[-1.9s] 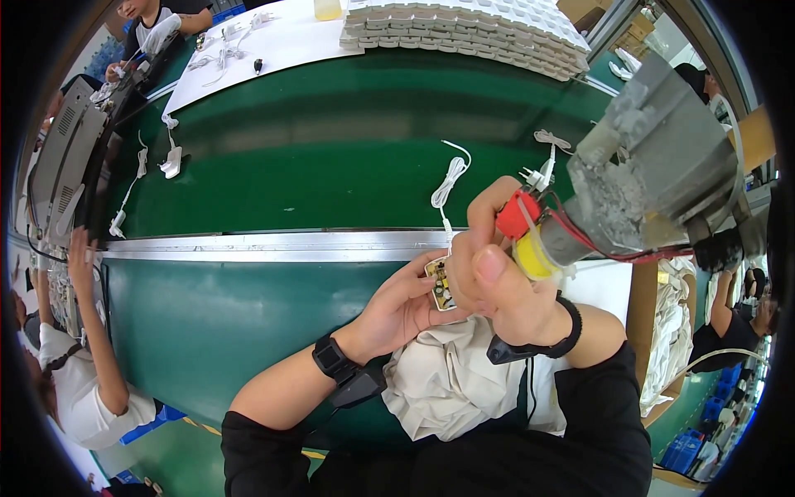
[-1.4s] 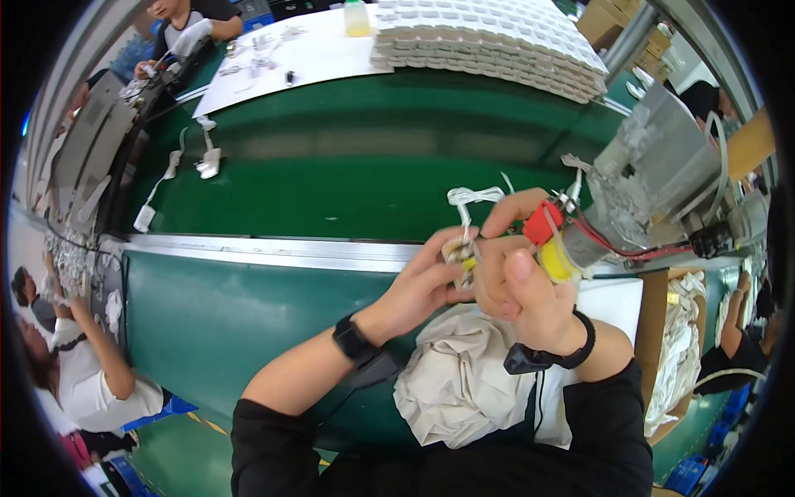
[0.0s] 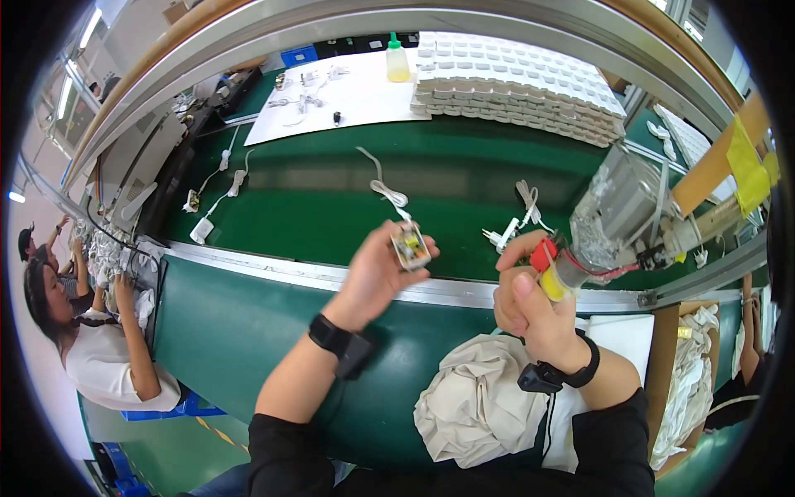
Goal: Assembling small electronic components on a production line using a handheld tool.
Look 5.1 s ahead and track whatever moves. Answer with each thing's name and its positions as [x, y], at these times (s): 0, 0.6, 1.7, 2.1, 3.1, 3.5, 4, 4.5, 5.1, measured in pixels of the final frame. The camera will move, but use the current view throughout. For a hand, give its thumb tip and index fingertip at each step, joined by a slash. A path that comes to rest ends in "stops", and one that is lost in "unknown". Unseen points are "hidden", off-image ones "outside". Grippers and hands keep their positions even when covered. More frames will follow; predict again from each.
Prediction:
glue dispenser with red switch and yellow band: [568, 271] [575, 251] [566, 276] [570, 278] [563, 283] [565, 278] [556, 283] stops
open white power adapter with cord: [411, 247] [487, 326] [474, 313] [478, 315] [480, 234] [463, 244] stops
open white power adapter with cord: [201, 231] [201, 231] [201, 231] [201, 231] [201, 231] [201, 231] [249, 236] [261, 233] [303, 231]
left hand: [396, 230]/[418, 226] [490, 337]/[501, 311] [474, 326]/[487, 297] [474, 323]/[490, 298] [497, 250]/[503, 220] [377, 207]/[372, 192] [253, 241]/[240, 249] [253, 238]/[247, 239] [307, 230]/[290, 214]
right hand: [516, 275]/[508, 263] [526, 250]/[521, 242] [513, 284]/[515, 270] [514, 283]/[514, 269] [515, 289]/[503, 268] [507, 283]/[499, 262] [499, 286]/[493, 265] [498, 288]/[491, 266] [493, 291]/[489, 267]

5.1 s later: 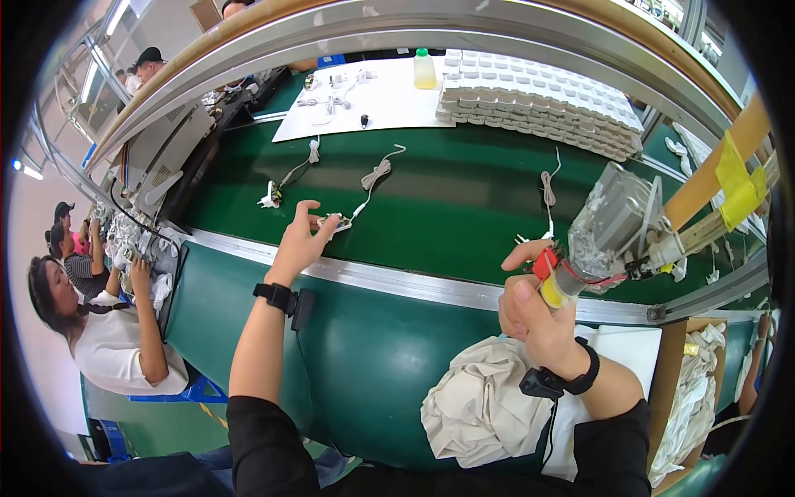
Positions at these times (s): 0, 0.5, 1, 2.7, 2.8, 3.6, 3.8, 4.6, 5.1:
glue dispenser with red switch and yellow band: [566, 281] [578, 270] [583, 257] [573, 284] [573, 284] [560, 270] [564, 274] [583, 263] [573, 270]
open white power adapter with cord: [333, 224] [453, 280] [496, 331] [490, 316] [490, 316] [489, 239] stops
open white power adapter with cord: [271, 195] [271, 195] [271, 195] [271, 195] [271, 195] [271, 195] [271, 195] [447, 297] [482, 339]
left hand: [334, 225]/[318, 209] [454, 275]/[461, 261] [500, 342]/[512, 318] [479, 312]/[507, 305] [479, 312]/[507, 305] [511, 263]/[513, 233] [469, 227]/[455, 193] [448, 293]/[454, 281] [487, 357]/[502, 331]
right hand: [515, 285]/[511, 265] [528, 270]/[524, 253] [537, 254]/[535, 248] [514, 273]/[513, 263] [515, 272]/[513, 262] [517, 271]/[505, 255] [512, 271]/[505, 254] [523, 257]/[518, 248] [520, 271]/[523, 261]

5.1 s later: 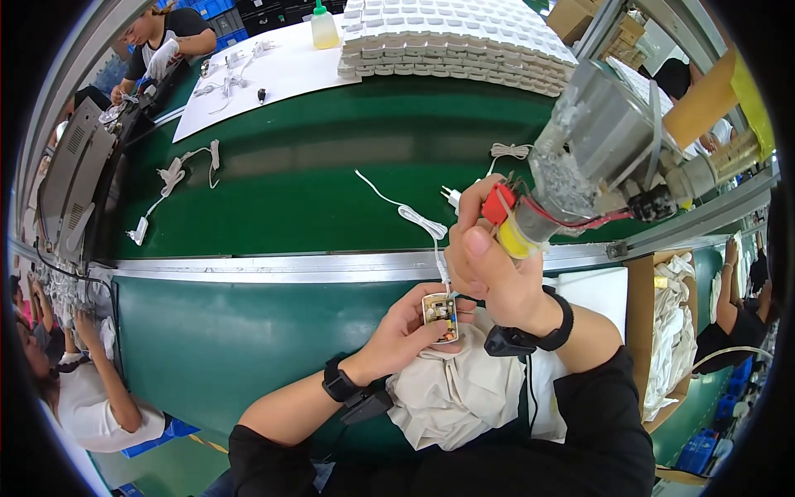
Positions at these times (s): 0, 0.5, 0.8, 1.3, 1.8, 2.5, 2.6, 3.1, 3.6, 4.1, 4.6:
glue dispenser with red switch and yellow band: [532, 224] [541, 227] [526, 244] [527, 247] [528, 245] [519, 270] [520, 270] [503, 277] [512, 265] [535, 228] [523, 231]
open white power adapter with cord: [440, 317] [440, 307] [430, 298] [437, 294] [440, 289] [406, 214] [406, 214] [406, 214] [406, 214] hidden hidden
open white power adapter with cord: [138, 231] [138, 231] [138, 231] [138, 231] [138, 231] [138, 231] [138, 231] [179, 221] [195, 150] [402, 294] [424, 317]
left hand: [447, 323]/[456, 292] [442, 312]/[451, 283] [430, 300]/[441, 272] [428, 288]/[450, 268] [429, 282]/[454, 266] [398, 189]/[390, 164] [312, 170]/[303, 151] [190, 227]/[182, 217] [263, 136]/[292, 115] [402, 275]/[423, 260] [439, 327]/[448, 292]
right hand: [468, 235]/[468, 220] [476, 238]/[474, 222] [468, 256]/[467, 239] [463, 259]/[464, 240] [460, 259]/[455, 242] [446, 286]/[440, 255] [446, 285]/[443, 257] [428, 292]/[429, 267] [434, 280]/[433, 257] [460, 233]/[451, 217] [446, 247]/[455, 236]

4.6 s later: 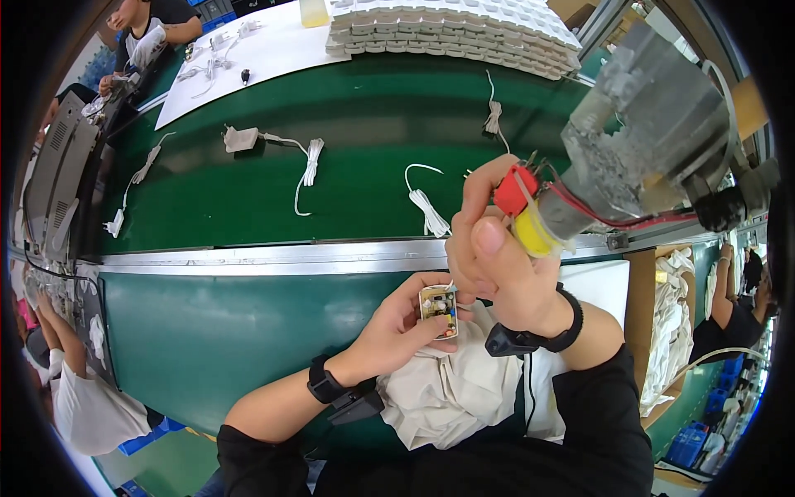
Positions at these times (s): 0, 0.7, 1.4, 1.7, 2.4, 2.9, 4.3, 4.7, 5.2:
glue dispenser with red switch and yellow band: [556, 217] [545, 234] [478, 241] [469, 233] [503, 266] [526, 254] [528, 250] [521, 245] [504, 249]
open white power adapter with cord: [439, 311] [412, 292] [381, 296] [369, 293] hidden hidden hidden hidden [478, 162]
open white power adapter with cord: [241, 139] [241, 139] [241, 139] [241, 139] [241, 139] [253, 149] [383, 308] [372, 306] [372, 304]
left hand: [447, 318]/[455, 280] [417, 294]/[430, 262] [383, 282]/[416, 261] [374, 276]/[408, 253] [439, 170]/[425, 146] [269, 134]/[270, 137] [401, 299]/[414, 267] [392, 292]/[410, 260] [384, 277]/[420, 257]
right hand: [472, 234]/[479, 221] [457, 254]/[461, 240] [383, 257]/[392, 229] [378, 255]/[387, 223] [361, 283]/[374, 231] [384, 277]/[390, 232] [416, 273]/[425, 226] [413, 276]/[416, 228] [399, 257]/[405, 217]

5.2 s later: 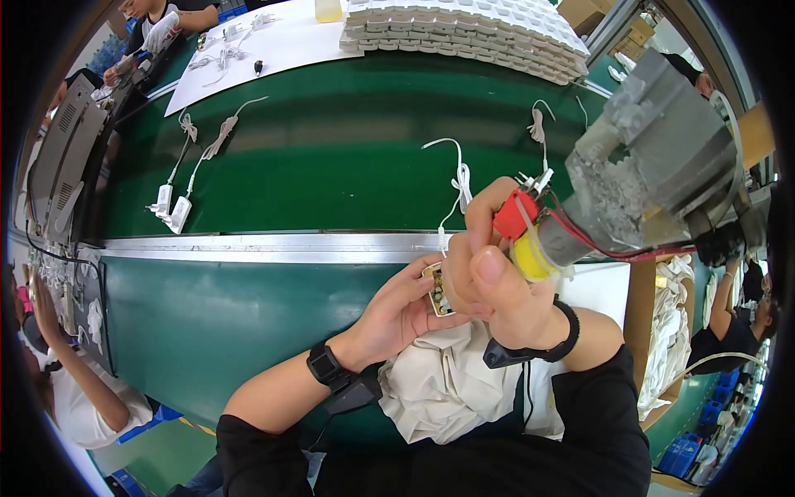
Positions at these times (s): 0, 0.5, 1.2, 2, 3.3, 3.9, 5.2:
glue dispenser with red switch and yellow band: [555, 242] [566, 229] [570, 237] [590, 212] [569, 228] [565, 238] [575, 224]
open white power adapter with cord: [441, 288] [434, 175] [444, 166] [444, 166] hidden hidden hidden
open white power adapter with cord: [179, 214] [179, 214] [194, 211] [434, 306] [440, 281] [456, 283] [452, 170]
open white power adapter with cord: [163, 200] [163, 200] [163, 200] [163, 200] [163, 200] [163, 200] [360, 220]
left hand: [430, 273]/[458, 257] [452, 201]/[458, 166] [211, 211]/[199, 196] [430, 288]/[443, 263] [437, 278]/[450, 254] [442, 272]/[465, 255] [344, 201]/[365, 190]
right hand: [492, 243]/[476, 217] [506, 244]/[472, 208] [495, 247]/[469, 217] [513, 205]/[486, 187] [497, 238]/[493, 224] [508, 231]/[492, 216] [505, 225]/[483, 202]

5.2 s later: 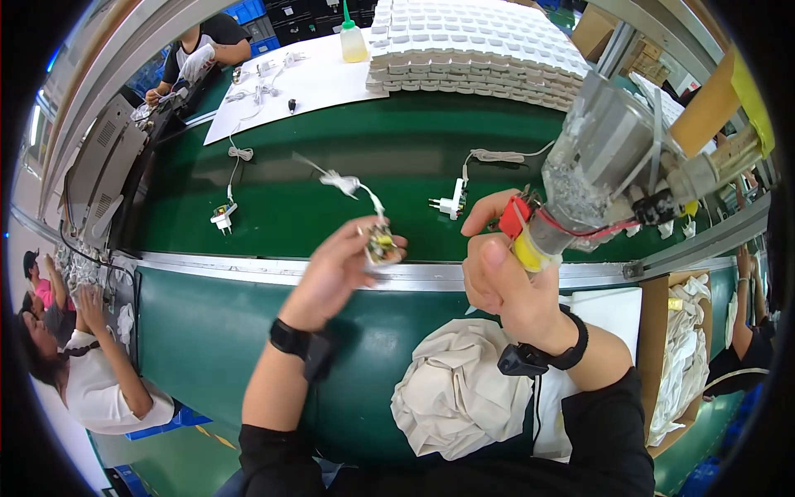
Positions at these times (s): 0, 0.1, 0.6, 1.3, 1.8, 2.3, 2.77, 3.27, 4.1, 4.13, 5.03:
glue dispenser with red switch and yellow band: [547, 237] [546, 229] [538, 233] [524, 265] [529, 252] [533, 248] [534, 238] [545, 250] [559, 229] [559, 226] [549, 229]
open white power adapter with cord: [380, 244] [411, 279] [443, 324] [421, 311] [426, 306] [447, 292] [429, 295] [450, 209] stops
open white power adapter with cord: [222, 217] [222, 217] [222, 217] [222, 217] [222, 217] [222, 217] [222, 217] [222, 217] [433, 310] [440, 316] [458, 317]
left hand: [368, 229]/[386, 221] [400, 260]/[419, 247] [458, 330]/[467, 302] [436, 312]/[448, 287] [437, 307]/[451, 284] [441, 292]/[470, 283] [436, 288]/[458, 271] [424, 208]/[415, 180] [442, 305]/[444, 288] [447, 310]/[450, 293] [465, 327]/[475, 300]
right hand: [484, 241]/[475, 226] [485, 234]/[472, 219] [476, 240]/[474, 227] [462, 262]/[466, 249] [462, 262]/[462, 245] [475, 261]/[476, 247] [463, 257]/[449, 234] [474, 258]/[456, 236] [502, 232]/[479, 219] [501, 229]/[480, 218] [497, 238]/[491, 224]

